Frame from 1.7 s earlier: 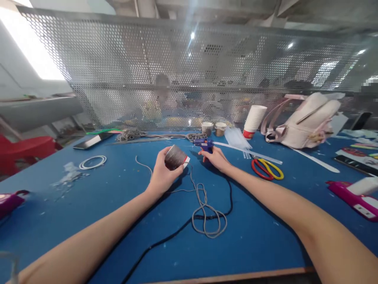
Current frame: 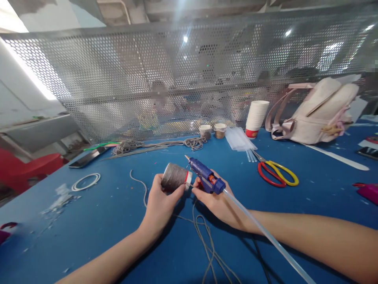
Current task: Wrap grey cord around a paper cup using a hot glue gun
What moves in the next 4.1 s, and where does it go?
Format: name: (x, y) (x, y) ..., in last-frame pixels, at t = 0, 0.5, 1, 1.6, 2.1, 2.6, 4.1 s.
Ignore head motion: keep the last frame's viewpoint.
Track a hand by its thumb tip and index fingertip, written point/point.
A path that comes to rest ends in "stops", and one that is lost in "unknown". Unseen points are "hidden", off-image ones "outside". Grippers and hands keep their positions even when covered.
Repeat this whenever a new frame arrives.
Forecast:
paper cup wrapped in grey cord: (177, 178) (163, 171) (170, 173) stops
blue hot glue gun: (206, 175) (216, 190) (209, 192) (207, 193) (206, 198) (209, 191) (211, 184)
left hand: (184, 184)/(174, 181) (172, 177)/(159, 175) (176, 183)/(166, 180) (177, 184)/(166, 182) (177, 184)/(167, 182) (178, 184)/(169, 181) (174, 188)/(168, 178)
right hand: (193, 188)/(197, 185) (205, 197)/(205, 194) (203, 201)/(211, 204) (203, 201)/(212, 205) (203, 203)/(211, 207) (205, 199)/(213, 203) (206, 193)/(219, 199)

